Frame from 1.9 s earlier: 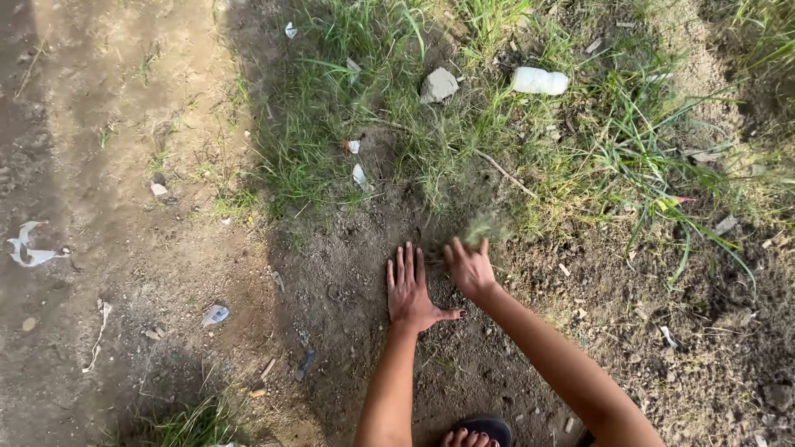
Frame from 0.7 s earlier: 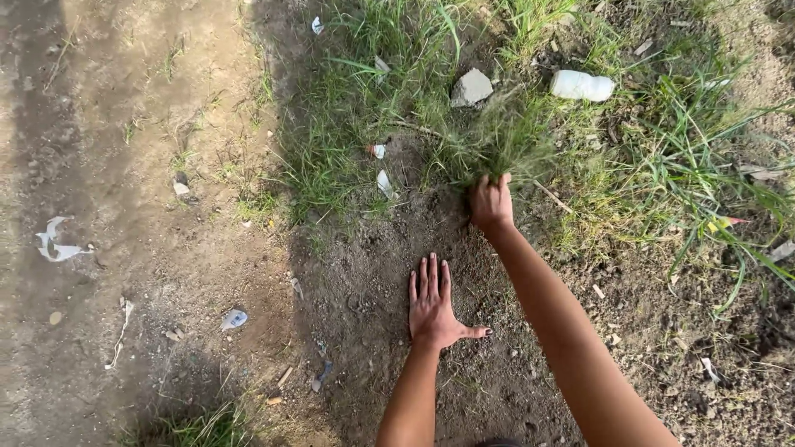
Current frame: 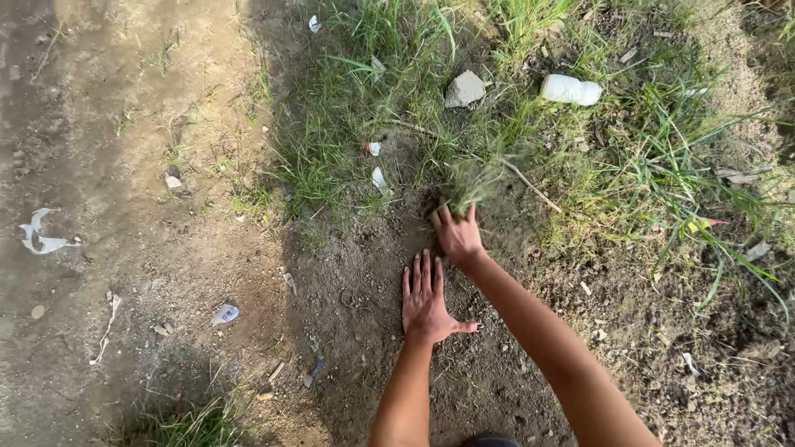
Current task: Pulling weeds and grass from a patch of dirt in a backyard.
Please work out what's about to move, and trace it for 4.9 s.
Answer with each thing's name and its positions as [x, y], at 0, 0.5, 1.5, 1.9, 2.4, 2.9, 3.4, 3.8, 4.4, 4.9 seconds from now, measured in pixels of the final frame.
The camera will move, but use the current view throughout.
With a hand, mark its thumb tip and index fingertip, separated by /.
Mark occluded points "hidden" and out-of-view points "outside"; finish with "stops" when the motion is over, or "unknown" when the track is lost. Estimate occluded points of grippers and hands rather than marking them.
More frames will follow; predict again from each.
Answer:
bunch of grass and weeds: [465, 196] [476, 192] [557, 332] [574, 255] [581, 272] [573, 262] [574, 255] [549, 269] [585, 299] [570, 239]
right hand: [442, 230]/[434, 208] [458, 215]/[457, 196] [522, 325]/[523, 319] [543, 244]/[551, 215] [541, 251]/[550, 255] [554, 249]/[554, 230] [561, 244]/[564, 240] [521, 269]/[530, 248] [580, 295]/[573, 280] [537, 228]/[538, 204]

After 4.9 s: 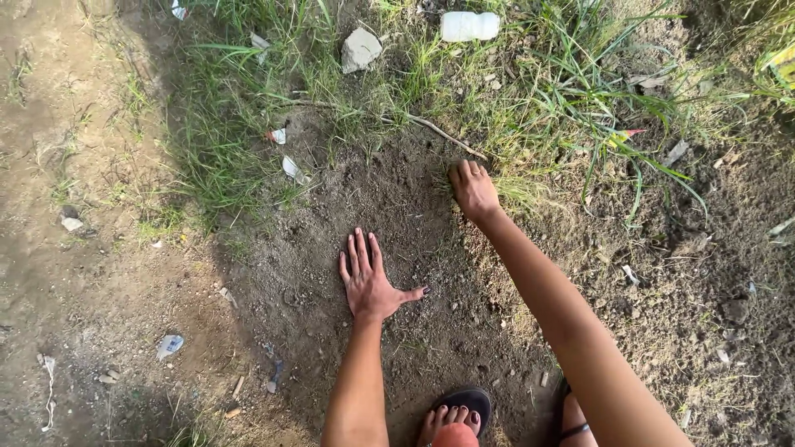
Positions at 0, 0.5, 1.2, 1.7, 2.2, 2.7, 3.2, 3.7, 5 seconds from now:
bunch of grass and weeds: [491, 189] [521, 189] [526, 234] [523, 164] [568, 261] [562, 202] [544, 263] [544, 204] [536, 192]
right hand: [458, 185]/[455, 161] [484, 191]/[494, 158] [510, 231]/[506, 222] [482, 168]/[482, 145] [538, 252]/[539, 235] [521, 186]/[527, 168] [508, 263]/[507, 247] [498, 203]/[503, 188] [530, 199]/[520, 173]

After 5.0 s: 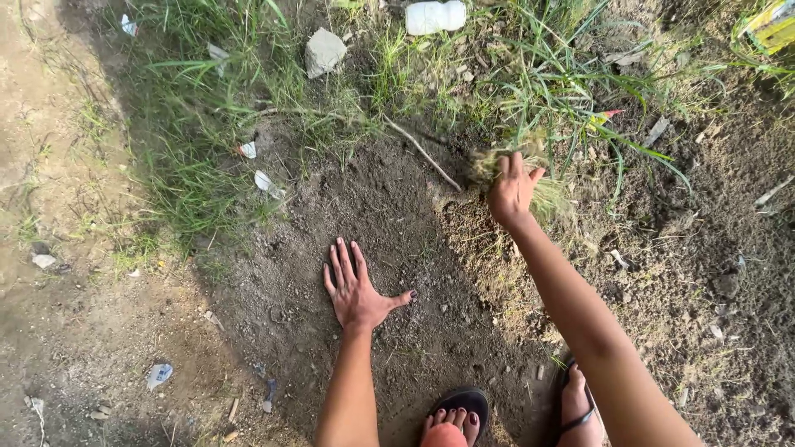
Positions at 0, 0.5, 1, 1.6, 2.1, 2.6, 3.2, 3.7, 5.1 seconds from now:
bunch of grass and weeds: [519, 180] [541, 184] [541, 160] [561, 212] [569, 164] [544, 226] [536, 187] [556, 184] [540, 132]
right hand: [514, 187]/[501, 162] [489, 192]/[500, 170] [498, 147]/[503, 123] [513, 200]/[521, 177] [531, 151]/[537, 133] [518, 228]/[505, 211] [495, 192]/[499, 178] [517, 171]/[524, 157] [497, 120]/[503, 101]

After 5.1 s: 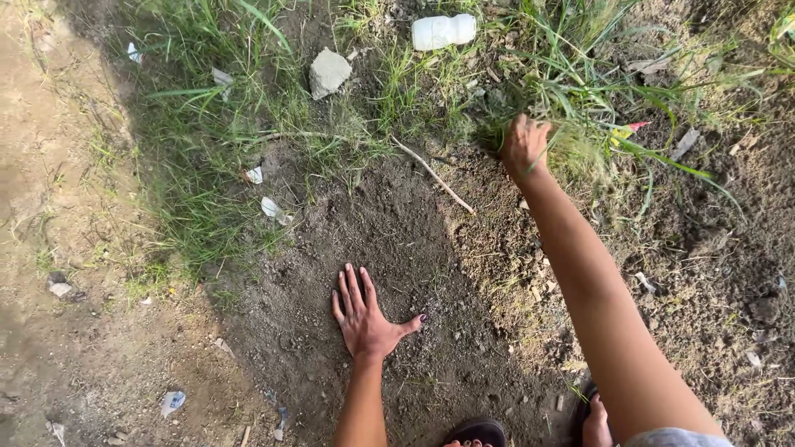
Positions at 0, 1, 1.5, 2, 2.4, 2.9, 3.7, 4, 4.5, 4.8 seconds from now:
bunch of grass and weeds: [554, 149] [577, 152] [515, 163] [531, 193] [528, 170] [526, 191] [533, 122] [484, 186] [496, 172] [483, 154]
right hand: [509, 137]/[515, 117] [528, 146]/[545, 135] [476, 169]/[466, 145] [478, 192]/[488, 177] [487, 148]/[491, 125] [493, 194]/[494, 176] [526, 146]/[542, 135] [464, 185]/[448, 166] [448, 183]/[459, 170] [437, 141]/[435, 138]

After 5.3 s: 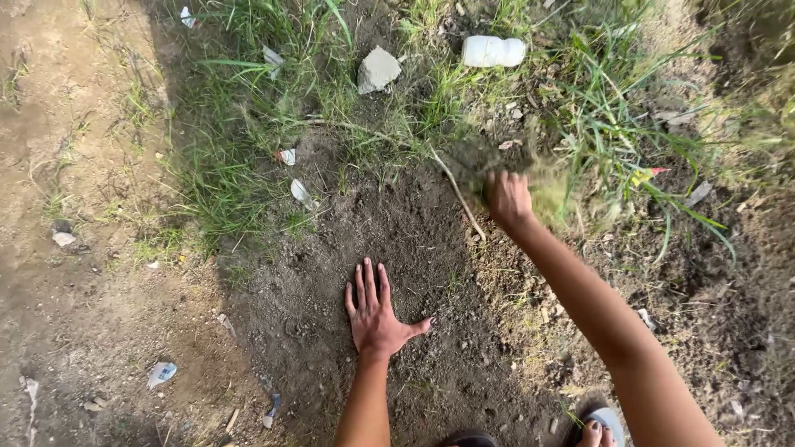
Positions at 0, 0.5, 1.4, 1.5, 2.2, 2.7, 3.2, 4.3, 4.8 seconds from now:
bunch of grass and weeds: [527, 190] [486, 153] [496, 151] [499, 147] [501, 159] [508, 180] [502, 166] [537, 155] [539, 107]
right hand: [479, 192]/[495, 181] [451, 154]/[440, 129] [455, 148]/[454, 127] [459, 154]/[457, 138] [464, 149]/[464, 126] [501, 174]/[492, 154] [485, 162]/[478, 146] [518, 156]/[513, 142] [499, 95]/[508, 87]

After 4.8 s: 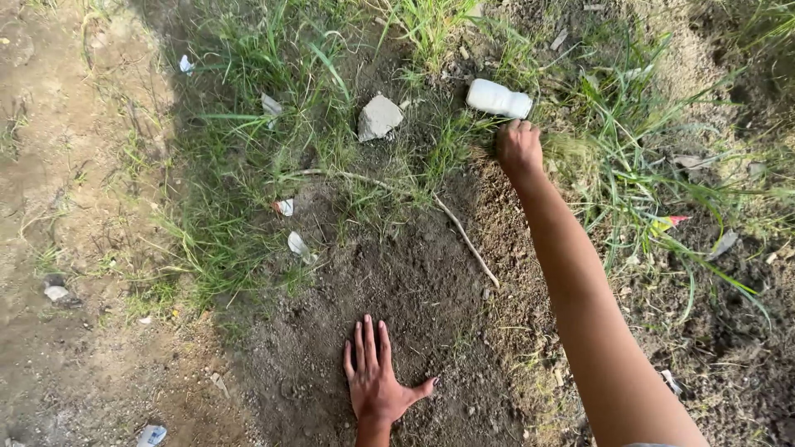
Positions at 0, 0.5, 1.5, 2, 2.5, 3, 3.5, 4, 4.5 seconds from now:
bunch of grass and weeds: [547, 151] [522, 170] [520, 181] [526, 157] [484, 167] [518, 213] [458, 172] [523, 201] [459, 154]
right hand: [505, 139]/[514, 130] [482, 158]/[469, 151] [493, 163]/[490, 155] [513, 151]/[508, 140] [445, 176]/[439, 145] [491, 202]/[499, 211] [438, 174]/[428, 165] [501, 199]/[498, 193] [448, 139]/[428, 109]

